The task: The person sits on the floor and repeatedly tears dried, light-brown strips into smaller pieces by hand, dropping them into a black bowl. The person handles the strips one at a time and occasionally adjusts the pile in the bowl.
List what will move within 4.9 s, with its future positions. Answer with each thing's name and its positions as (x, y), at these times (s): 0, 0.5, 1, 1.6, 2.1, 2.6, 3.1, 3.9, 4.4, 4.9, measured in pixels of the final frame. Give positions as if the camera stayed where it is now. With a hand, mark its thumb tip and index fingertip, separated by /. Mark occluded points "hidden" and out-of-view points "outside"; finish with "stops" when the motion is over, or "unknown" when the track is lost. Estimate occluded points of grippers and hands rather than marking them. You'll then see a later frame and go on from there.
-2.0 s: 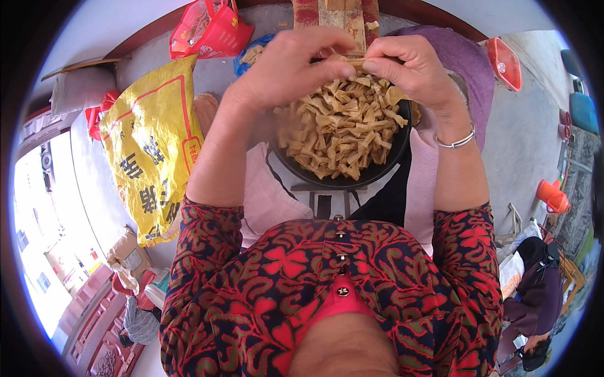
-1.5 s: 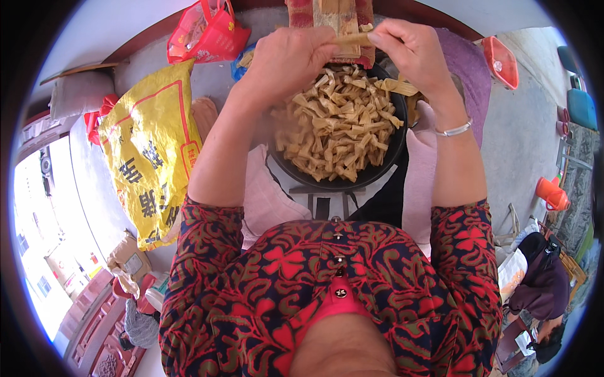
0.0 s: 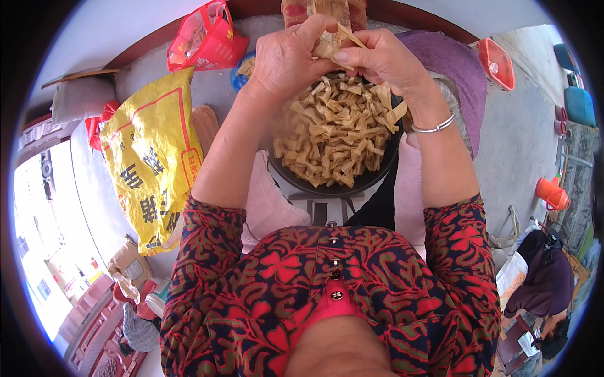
long light-brown dried strip: (342, 40) (347, 44) (362, 62) (347, 62) (367, 88) (366, 93) (319, 51) (332, 38) (334, 62) (342, 65)
left hand: (336, 54)/(328, 26) (334, 65)/(332, 37) (335, 79)/(313, 97) (356, 67)/(346, 45) (351, 96)/(344, 75) (347, 49)/(355, 25) outside/(301, 13) (321, 58)/(330, 45) (312, 56)/(319, 55) (324, 59)/(322, 56)
right hand: (339, 48)/(337, 59) (349, 55)/(349, 66) (361, 65)/(366, 90) (360, 57)/(353, 70) (386, 75)/(373, 90) (347, 30)/(339, 46) (327, 60)/(321, 75) (329, 53)/(328, 67) (332, 69)/(334, 64) (367, 65)/(351, 64)

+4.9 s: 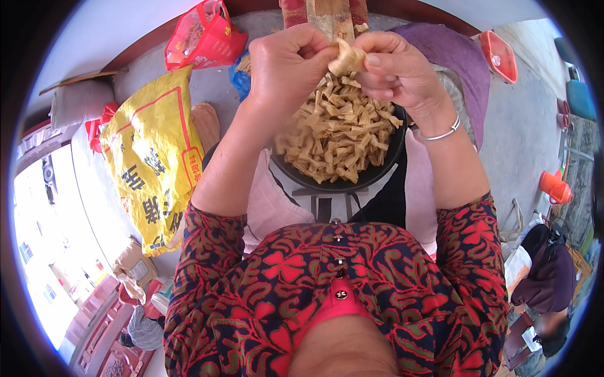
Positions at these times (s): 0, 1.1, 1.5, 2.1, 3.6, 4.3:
long light-brown dried strip: (345, 58) (348, 58) (332, 11) (313, 26) (392, 55) (368, 64)
left hand: (327, 52)/(324, 49) (336, 69)/(327, 62) (321, 15)/(312, 9) (331, 37)/(326, 33) (376, 60)/(376, 55) (340, 59)/(340, 57)
right hand: (371, 58)/(354, 57) (362, 50)/(367, 55) outside/(363, 8) (334, 20)/(333, 29) (390, 36)/(381, 49) (389, 62)/(377, 59)

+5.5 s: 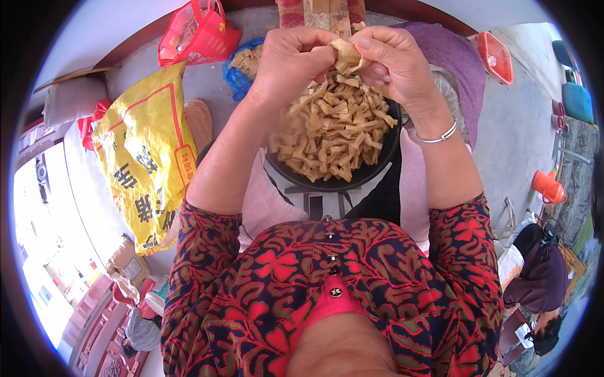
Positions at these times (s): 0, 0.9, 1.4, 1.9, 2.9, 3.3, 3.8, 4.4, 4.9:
long light-brown dried strip: (346, 56) (348, 53) (343, 68) (333, 10) (284, 37) (327, 44) (337, 42) (331, 53) (328, 43)
left hand: (334, 50)/(346, 45) (319, 57)/(294, 83) (339, 79)/(328, 66) (322, 15)/(312, 9) (153, 7)/(196, 11) (329, 30)/(342, 13) (308, 43)/(321, 32) (314, 44)/(314, 42) (319, 39)/(309, 40)
right hand: (362, 38)/(356, 52) (373, 54)/(362, 52) (348, 63)/(358, 70) (354, 8)/(354, 9) (312, 45)/(312, 66) (316, 57)/(315, 43) (335, 34)/(339, 58) (334, 59)/(330, 53) (344, 38)/(324, 34)

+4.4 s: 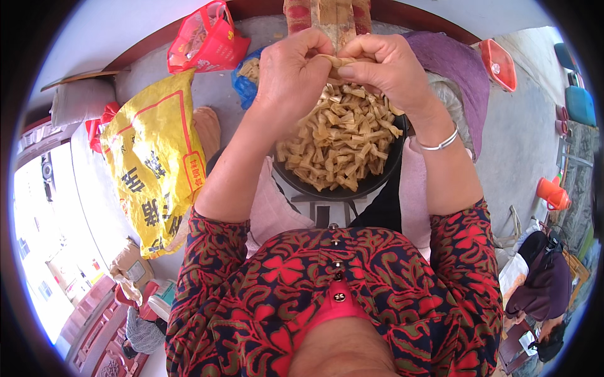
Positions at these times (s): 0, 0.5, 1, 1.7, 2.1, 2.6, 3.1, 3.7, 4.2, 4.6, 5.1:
long light-brown dried strip: (338, 64) (334, 55) (341, 58) (352, 76) (351, 73) (356, 78) (346, 66) (334, 15) (325, 55) (295, 58) (337, 48)
left hand: (322, 56)/(321, 54) (326, 51)/(317, 52) (339, 63)/(329, 62) (311, 78)/(311, 91) (327, 72)/(322, 102) (324, 70)/(303, 108) (330, 73)/(331, 55) (320, 23)/(311, 11) (326, 33)/(349, 52) (198, 18)/(241, 25) (328, 45)/(351, 31)
right hand: (340, 71)/(337, 64) (350, 50)/(330, 46) (349, 45)/(356, 61) (381, 74)/(382, 73) (373, 70)/(377, 74) (388, 74)/(391, 77) (365, 64)/(370, 66) (356, 15)/(360, 17) (330, 42)/(320, 55) (329, 68)/(313, 79) (326, 64)/(338, 53)

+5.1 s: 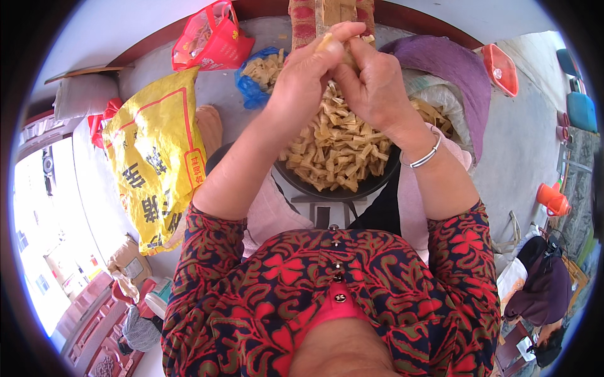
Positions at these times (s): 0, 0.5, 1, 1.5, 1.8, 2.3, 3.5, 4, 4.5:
long light-brown dried strip: (340, 49) (334, 77) (335, 73) (345, 64) (347, 62) (351, 83) (312, 59) (337, 57) (343, 52)
left hand: (330, 46)/(353, 33) (326, 64)/(332, 61) (321, 62)/(327, 58) (333, 57)/(323, 76) (299, 52)/(287, 81) (334, 96)/(332, 90) (255, 7)/(283, 23) (309, 44)/(341, 25) (312, 60)/(331, 45)
right hand: (328, 64)/(340, 55) (343, 67)/(343, 80) (353, 79)/(336, 71) (351, 53)/(337, 55) (388, 57)/(384, 63) (363, 76)/(371, 78) (320, 59)/(322, 79) (334, 67)/(324, 59) (346, 52)/(341, 71)

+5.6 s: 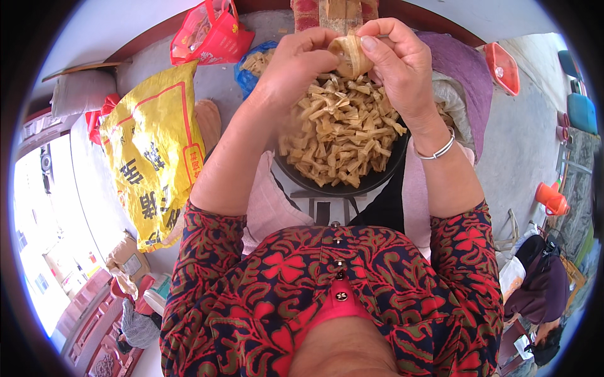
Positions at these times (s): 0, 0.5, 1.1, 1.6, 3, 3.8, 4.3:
long light-brown dried strip: (350, 56) (351, 67) (357, 56) (352, 71) (370, 32) (307, 44) (350, 34)
left hand: (333, 57)/(344, 49) (330, 53)/(319, 51) (349, 58)/(343, 75) (319, 63)/(314, 76) (321, 19)/(314, 15) (220, 0)/(261, 11) (338, 52)/(355, 34)
right hand: (364, 39)/(357, 37) (364, 58)/(350, 60) (368, 48)/(354, 47) (385, 64)/(385, 69) (379, 23)/(388, 29) (341, 48)/(327, 67) (336, 50)/(340, 59)

